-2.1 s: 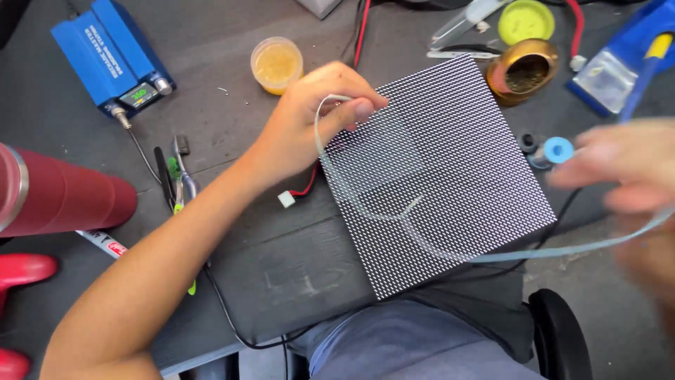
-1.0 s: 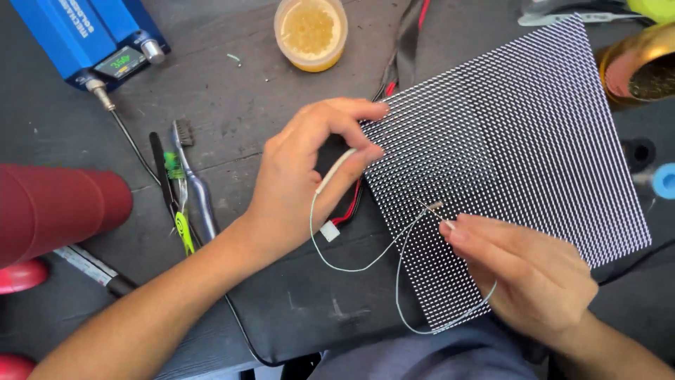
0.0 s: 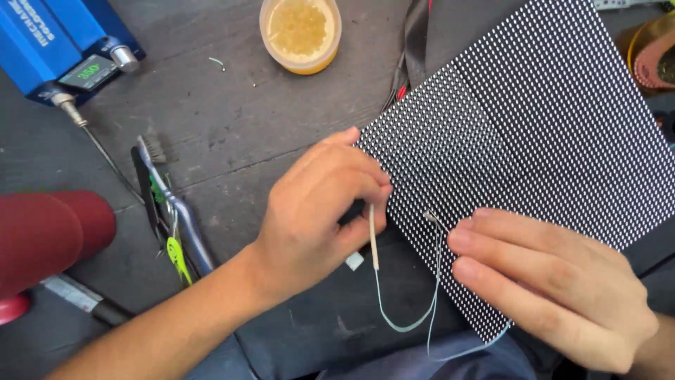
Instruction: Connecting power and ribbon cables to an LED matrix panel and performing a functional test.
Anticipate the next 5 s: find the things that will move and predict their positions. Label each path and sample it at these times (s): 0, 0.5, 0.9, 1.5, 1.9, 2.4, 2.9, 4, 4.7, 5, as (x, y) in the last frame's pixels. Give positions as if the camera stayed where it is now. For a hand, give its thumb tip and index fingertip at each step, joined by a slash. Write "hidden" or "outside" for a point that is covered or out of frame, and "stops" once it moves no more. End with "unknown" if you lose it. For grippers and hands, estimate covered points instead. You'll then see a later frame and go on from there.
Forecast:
thin pale blue probe wire: (432, 301) (403, 297) (402, 287) (412, 279) (415, 273) (417, 276) (417, 276) (402, 263) (400, 277) (402, 290)
left hand: (388, 193)/(375, 207) (387, 193)/(377, 193) (393, 188)/(384, 188) (401, 181)/(393, 187) (401, 179)/(395, 186) (402, 179)/(393, 186) (401, 180)/(396, 184) (395, 180)/(386, 187) (391, 181)/(383, 187) (390, 187)/(386, 191)
right hand: (503, 292)/(465, 266) (447, 257)/(412, 244) (447, 256)/(410, 240) (450, 251)/(416, 234) (461, 251)/(417, 233) (484, 255)/(436, 232) (492, 255)/(476, 229) (448, 233)/(427, 208) (458, 269)/(440, 259) (458, 251)/(438, 232)

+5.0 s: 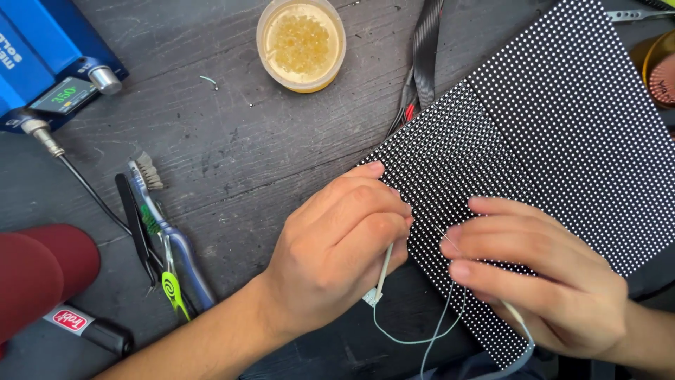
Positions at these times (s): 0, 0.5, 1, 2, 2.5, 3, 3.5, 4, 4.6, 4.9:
thin pale blue probe wire: (427, 340) (418, 338) (426, 317) (431, 314) (430, 314) (429, 315) (428, 314) (428, 312) (425, 326) (407, 337)
left hand: (410, 226)/(404, 229) (409, 227)/(401, 226) (417, 222)/(403, 223) (419, 215)/(406, 222) (421, 218)/(406, 222) (420, 219)/(403, 224) (420, 220)/(406, 224) (419, 218)/(406, 222) (414, 224)/(403, 227) (406, 228)/(397, 236)
right hand: (483, 290)/(461, 271) (456, 279)/(428, 249) (452, 260)/(437, 243) (452, 257)/(437, 243) (451, 256)/(437, 240) (447, 256)/(434, 237) (448, 254)/(434, 235) (451, 256)/(437, 238) (459, 257)/(428, 233) (446, 260)/(421, 246)

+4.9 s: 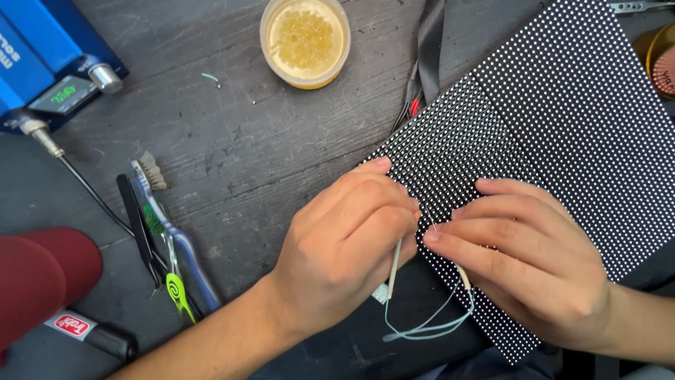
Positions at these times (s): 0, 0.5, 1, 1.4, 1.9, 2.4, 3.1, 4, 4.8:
thin pale blue probe wire: (424, 329) (393, 326) (391, 325) (393, 323) (398, 323) (399, 322) stops
left hand: (421, 218)/(411, 226) (391, 214)/(391, 232) (389, 215)/(393, 227) (391, 214)/(392, 227) (397, 209)/(396, 226) (396, 208)/(396, 226) (400, 209)/(399, 223) (405, 212)/(403, 222) (406, 212)/(404, 225)
right hand: (460, 251)/(434, 238) (425, 252)/(416, 235) (435, 258)/(415, 232) (434, 251)/(416, 231) (439, 254)/(418, 231) (438, 250)/(419, 229) stops

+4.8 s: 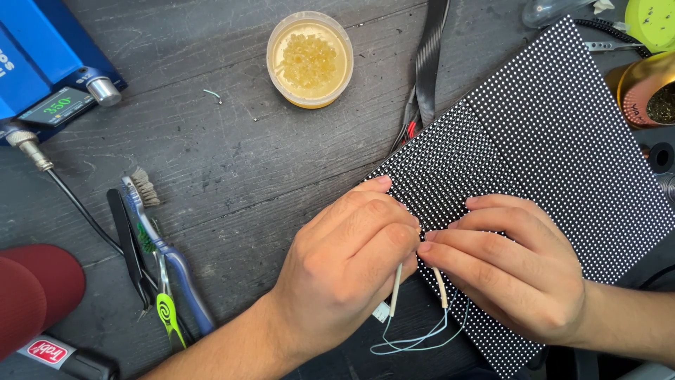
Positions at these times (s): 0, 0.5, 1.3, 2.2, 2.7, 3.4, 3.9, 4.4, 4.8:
thin pale blue probe wire: (415, 341) (416, 342) (415, 343) (415, 342) (416, 342) (416, 342) (417, 341) (419, 340) (428, 338)

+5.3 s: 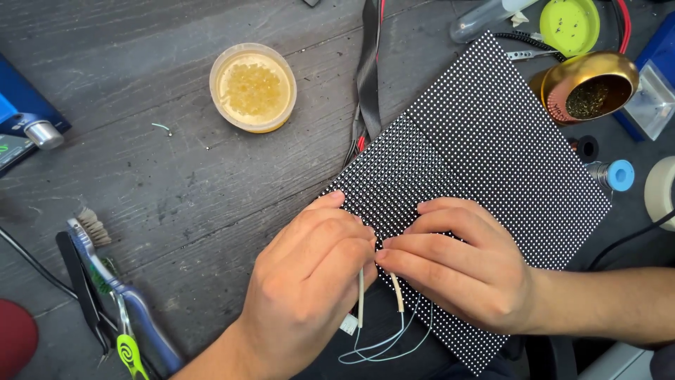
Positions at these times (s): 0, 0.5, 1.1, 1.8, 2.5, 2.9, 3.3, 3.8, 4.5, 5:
square LED matrix panel: (467, 197) (467, 197) (467, 197) (467, 197) (467, 197) (467, 197) (467, 197) (467, 197) (508, 185) (455, 154)
thin pale blue probe wire: (382, 345) (383, 346) (386, 345) (379, 350) (342, 312) (304, 291) stops
red and black power cable with white connectors: (361, 142) (361, 142) (361, 142) (361, 142) (361, 142) (361, 142) (361, 142) (361, 142) (361, 142) (298, 273)
black flat ribbon cable: (368, 76) (368, 76) (368, 76) (368, 76) (368, 76) (368, 76) (368, 76) (368, 76) (368, 76) (387, 120)
left hand: (374, 245)/(368, 257) (372, 243)/(370, 255) (370, 243)/(371, 252) (399, 256)/(384, 264) (144, 312)/(187, 288) outside outside (579, 360)/(592, 308) (510, 348)/(571, 311) outside
right hand: (403, 269)/(385, 255) (403, 271)/(384, 255) (406, 270)/(385, 254) (435, 317)/(410, 296) outside outside (612, 339)/outside (626, 287)/(669, 229) outside unknown

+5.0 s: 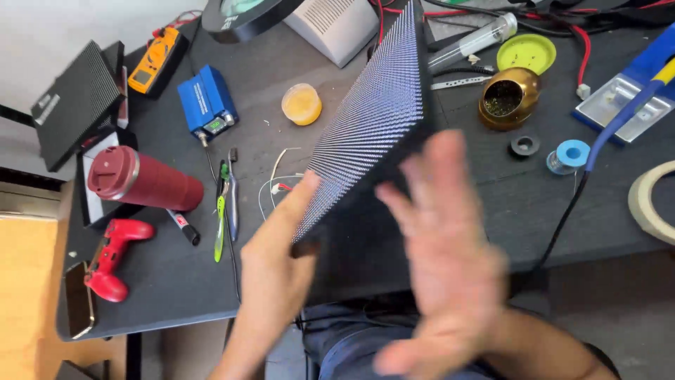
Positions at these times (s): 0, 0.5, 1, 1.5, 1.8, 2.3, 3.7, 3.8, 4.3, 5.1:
square LED matrix panel: (374, 132) (207, 92) (206, 70) (200, 82) (375, 159) (414, 206) (436, 158) (439, 151) (415, 168) (358, 193)
thin pale blue probe wire: (269, 185) (269, 185) (269, 185) (269, 185) (269, 185) (269, 185) (269, 185) (269, 185) (206, 162) (158, 196)
red and black power cable with white connectors: (285, 187) (341, 153) (352, 159) (345, 155) (324, 151) (278, 140) (332, 130) (332, 130) (332, 130) (339, 81)
black flat ribbon cable: (367, 123) (379, 149) (391, 163) (383, 170) (376, 142) (358, 77) (339, 160) (339, 160) (339, 160) (328, 75)
left hand: (308, 248)/(315, 184) (271, 193)/(247, 175) (276, 176)/(235, 145) (271, 189)/(234, 161) (309, 225)/(313, 181) (269, 217)/(291, 216) (282, 155)/(260, 127) (277, 154)/(265, 136) (203, 141)/(206, 132) (109, 169)/(94, 176)
right hand: (383, 363)/(410, 243) (312, 363)/(324, 368) (318, 364)/(338, 365) (342, 358)/(315, 361) (619, 217)/(511, 162) (571, 165)/(502, 118) (434, 245)/(398, 230) (440, 247)/(403, 228) (424, 255)/(411, 265) (343, 267)/(362, 294)

